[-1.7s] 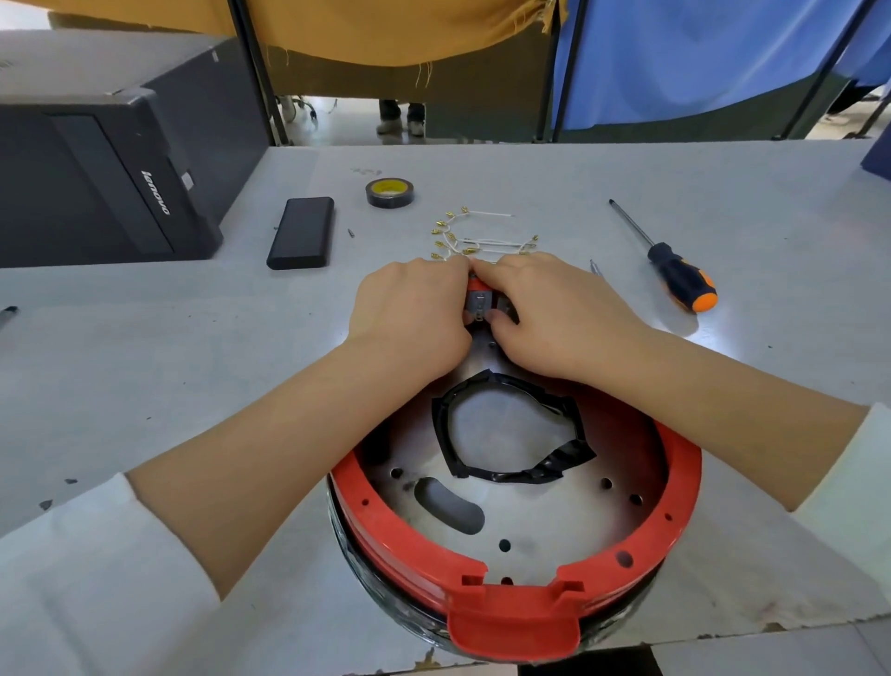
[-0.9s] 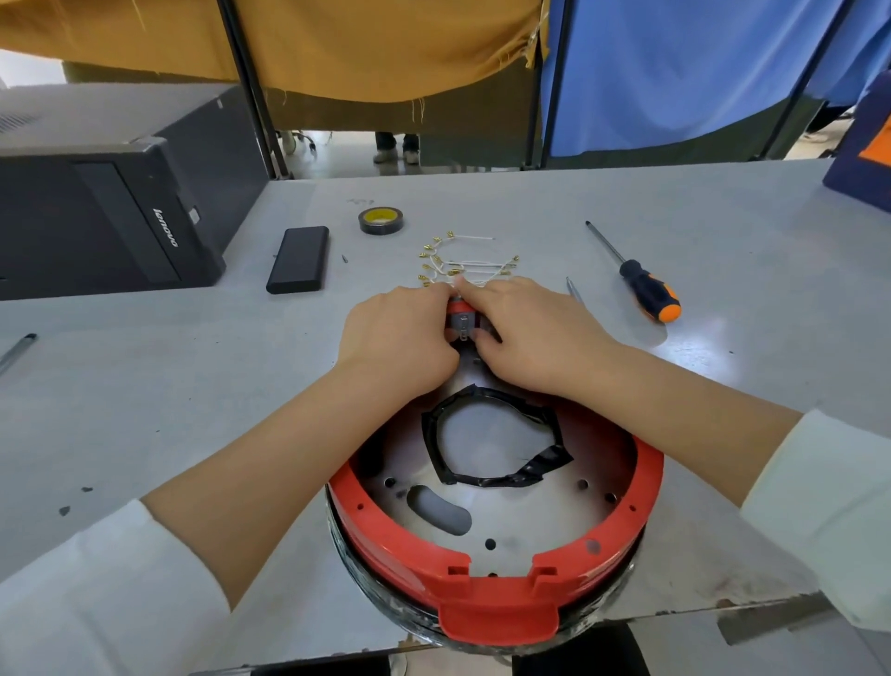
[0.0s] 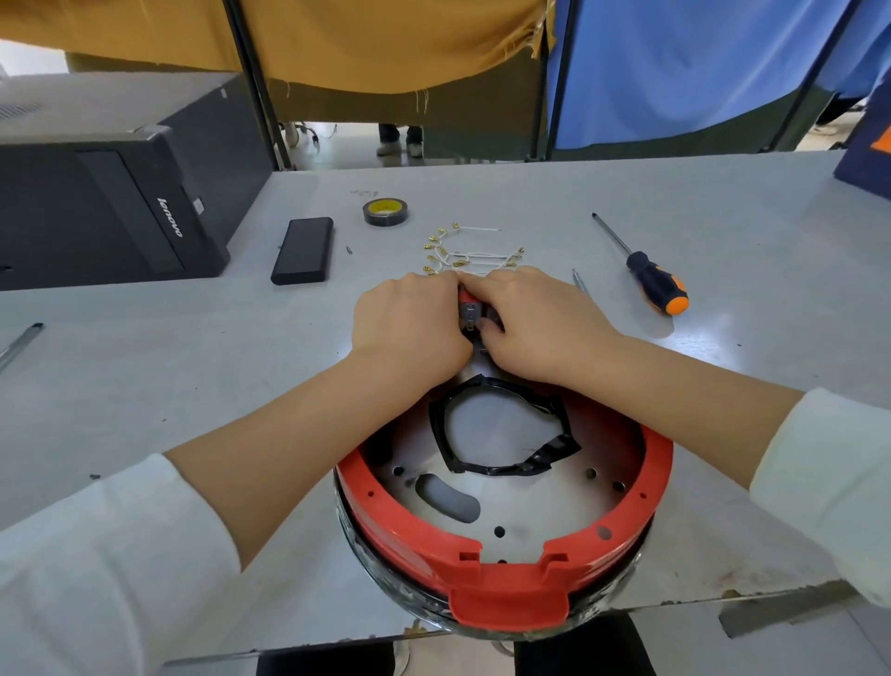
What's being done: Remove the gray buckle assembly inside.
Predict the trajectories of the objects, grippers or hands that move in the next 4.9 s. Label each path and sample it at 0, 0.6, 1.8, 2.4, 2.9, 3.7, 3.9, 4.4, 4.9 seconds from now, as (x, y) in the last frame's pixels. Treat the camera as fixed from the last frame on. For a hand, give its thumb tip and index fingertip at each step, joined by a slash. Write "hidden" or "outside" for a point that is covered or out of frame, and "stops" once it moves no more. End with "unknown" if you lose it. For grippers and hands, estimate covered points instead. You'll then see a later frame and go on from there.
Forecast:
round red and metal cooker base: (501, 460) (503, 462) (504, 466) (520, 473) (524, 467) (524, 467) (518, 469) (504, 475) (480, 470)
gray plastic buckle: (471, 315) (471, 318) (468, 293) (470, 292) (473, 289) (488, 281) stops
gray plastic buckle: hidden hidden (499, 320) (499, 320) (499, 320) (499, 320) (499, 320) (499, 320) (471, 318)
left hand: (444, 321)/(448, 300) (444, 327)/(449, 300) (441, 315)/(460, 265) (432, 325)/(441, 315) (440, 329)/(442, 309) (448, 335)/(451, 308) (444, 336)/(451, 316) (417, 334)/(412, 328) (444, 321)/(436, 316)
right hand: (484, 314)/(458, 294) (485, 315)/(457, 291) (462, 280)/(473, 303) (507, 302)/(504, 286) (484, 309)/(462, 271) (491, 299)/(475, 261) (472, 278)/(471, 245) (498, 324)/(489, 333) (471, 322)/(474, 312)

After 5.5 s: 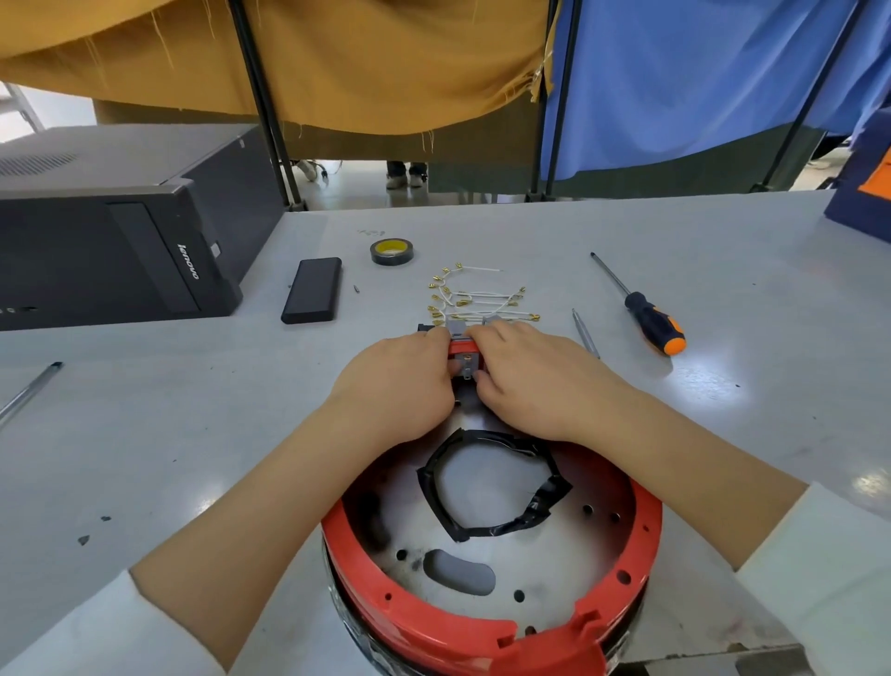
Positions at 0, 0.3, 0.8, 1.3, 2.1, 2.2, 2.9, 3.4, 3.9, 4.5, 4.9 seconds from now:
gray plastic buckle: (466, 364) (466, 365) (465, 366) (466, 365) (466, 366) (467, 366) (468, 367) (470, 366) (468, 362) (467, 332) (467, 325)
left hand: (450, 355)/(441, 356) (452, 354)/(439, 349) (453, 356)/(440, 352) (435, 371)/(431, 359) (444, 363)/(438, 355) (438, 368)/(437, 355) (441, 363)/(437, 356) (435, 373)/(433, 354) (434, 367)/(433, 350) stops
right hand: (474, 361)/(467, 334) (473, 363)/(473, 333) (471, 362)/(481, 342) (479, 364)/(486, 339) (475, 362)/(484, 342) (479, 364)/(486, 342) (481, 366)/(486, 342) (480, 367)/(484, 339) (482, 362)/(485, 336) (465, 328)/(474, 338) (462, 312)/(463, 320)

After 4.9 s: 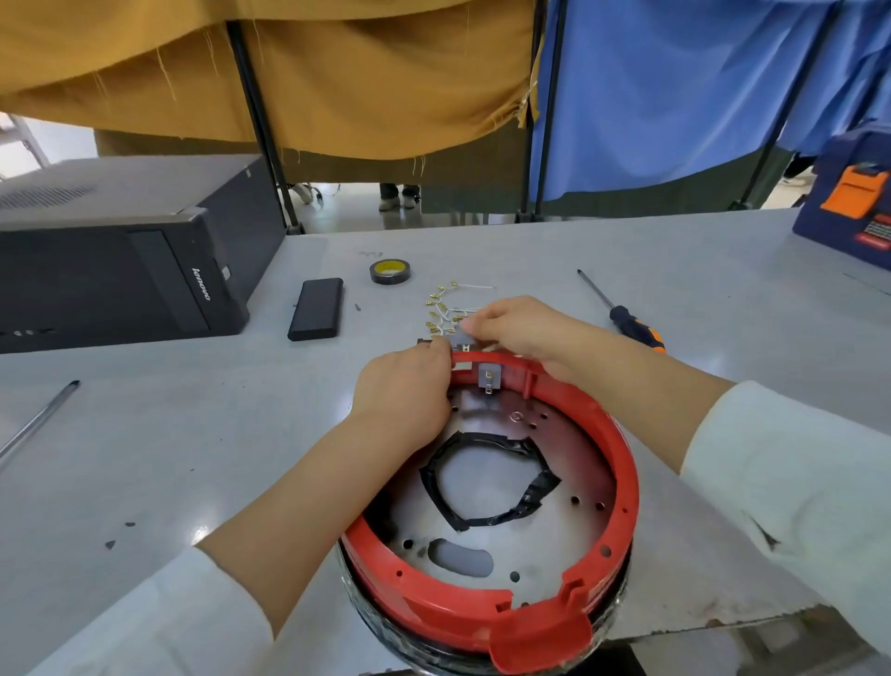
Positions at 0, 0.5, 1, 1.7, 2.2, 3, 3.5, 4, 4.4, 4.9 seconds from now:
gray plastic buckle: hidden (488, 343) (488, 343) (469, 339) stops
gray plastic buckle: (464, 337) (522, 346) (506, 339) (505, 344) (504, 348) (508, 342) stops
left hand: (434, 373)/(439, 359) (456, 373)/(447, 364) (467, 373)/(449, 362) (455, 371)/(447, 364) (450, 370)/(446, 364) (458, 364)/(453, 344) (472, 366)/(463, 352) (474, 360)/(462, 349) (472, 369)/(459, 352) (475, 366)/(451, 363)
right hand: (459, 326)/(459, 333) (524, 351)/(504, 325) (492, 354)/(472, 330) (460, 353)/(456, 330) (498, 353)/(491, 312) (483, 371)/(478, 363) (480, 365)/(459, 340) (479, 368)/(454, 332) (482, 373)/(462, 328) (481, 372)/(468, 345)

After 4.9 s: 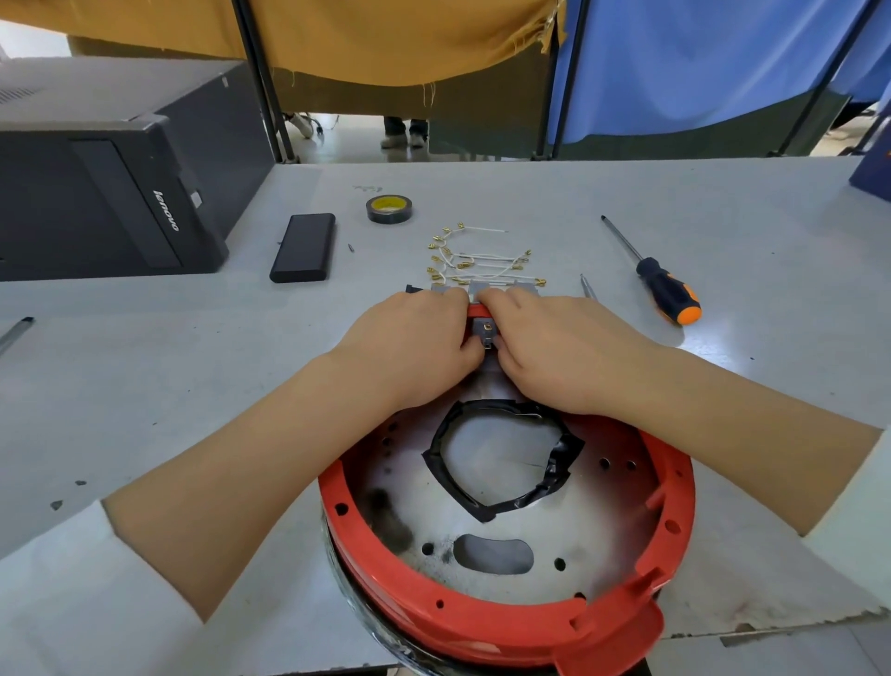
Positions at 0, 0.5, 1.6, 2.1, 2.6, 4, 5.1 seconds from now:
round red and metal cooker base: (504, 488) (499, 483) (496, 486) (497, 486) (500, 484) (504, 475) (494, 458)
gray plastic buckle: (483, 329) (487, 328) (486, 330) (489, 332) (487, 331) (548, 231) (601, 306)
left hand: (482, 320)/(454, 315) (476, 327)/(457, 312) (462, 325)/(449, 323) (472, 334)/(456, 318) (470, 332)/(457, 322) (465, 311)/(487, 274) (431, 305)/(438, 309)
right hand: (489, 328)/(475, 296) (492, 327)/(472, 283) (496, 327)/(485, 297) (500, 330)/(489, 299) (499, 325)/(485, 293) (532, 245)/(538, 239) (553, 334)/(549, 323)

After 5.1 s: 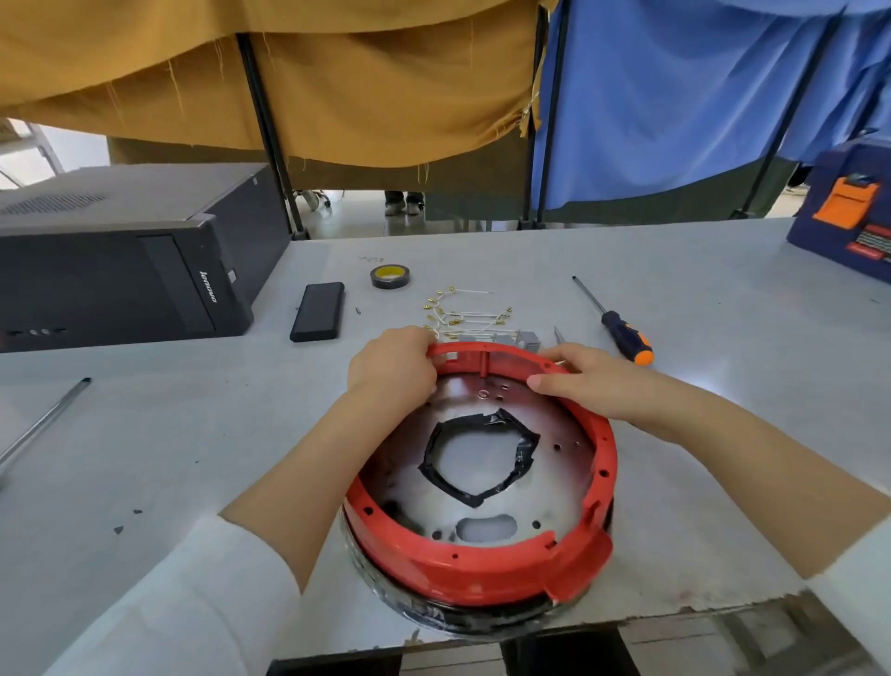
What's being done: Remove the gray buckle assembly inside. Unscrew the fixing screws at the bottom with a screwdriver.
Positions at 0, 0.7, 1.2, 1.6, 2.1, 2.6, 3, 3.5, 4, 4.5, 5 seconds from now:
round red and metal cooker base: (480, 481) (500, 341) (478, 442) (485, 440) (499, 437) stops
navy and orange screwdriver: (618, 328) (618, 328) (618, 328) (618, 328) (618, 328) (627, 323) (615, 335) (639, 199) (517, 50) (416, 136) (435, 160)
left hand: (425, 356)/(431, 358) (388, 344)/(393, 250) (356, 372)/(360, 359) (373, 362)/(369, 332) (445, 371)/(406, 334) (447, 371)/(410, 328) (447, 370)/(409, 323) (418, 325)/(383, 266) (441, 303)/(447, 267) (439, 314)/(450, 328) (437, 320)/(454, 326)
right hand: (523, 375)/(521, 366) (535, 251)/(529, 252) (511, 524)/(530, 498) (528, 357)/(528, 359) (583, 326)/(575, 315) (625, 339)/(645, 331) (600, 352)/(632, 344) (642, 198)/(630, 219) outside/(505, 62) (401, 82)/(402, 121) (444, 114)/(438, 141)

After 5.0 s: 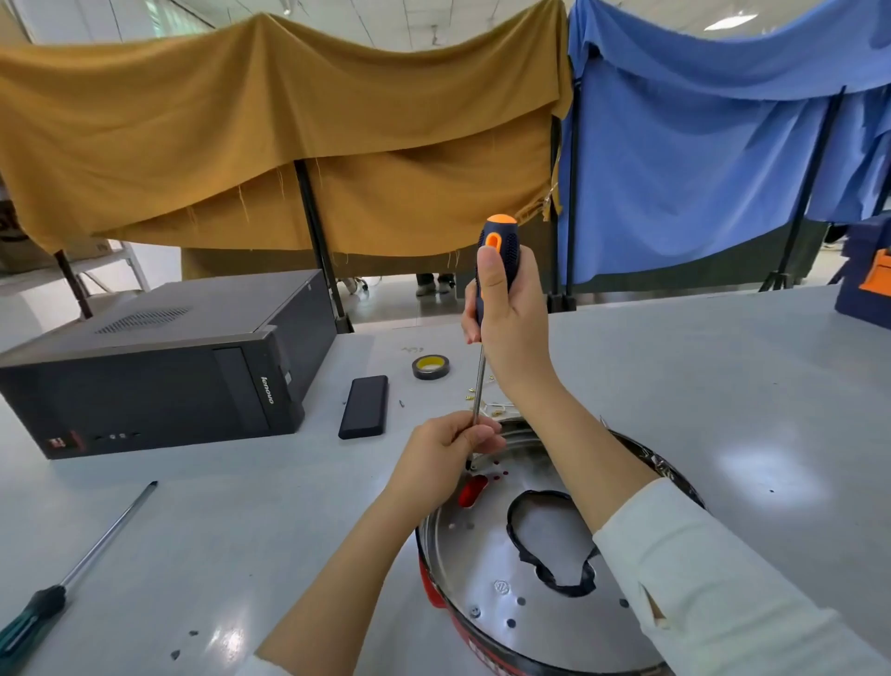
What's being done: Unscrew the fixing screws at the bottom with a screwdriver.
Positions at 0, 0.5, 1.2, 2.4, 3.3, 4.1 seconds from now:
navy and orange screwdriver: (487, 314) (497, 320) (490, 324) (466, 325) stops
left hand: (482, 421)/(499, 427) (482, 425)/(505, 425) (482, 422)/(509, 427) (481, 427)/(483, 425) (470, 427)/(481, 419) (472, 427)/(480, 427)
right hand: (484, 248)/(479, 269) (484, 257)/(481, 272) (469, 263)/(475, 266) (454, 283)/(451, 254) (447, 285)/(456, 248) (434, 290)/(463, 255)

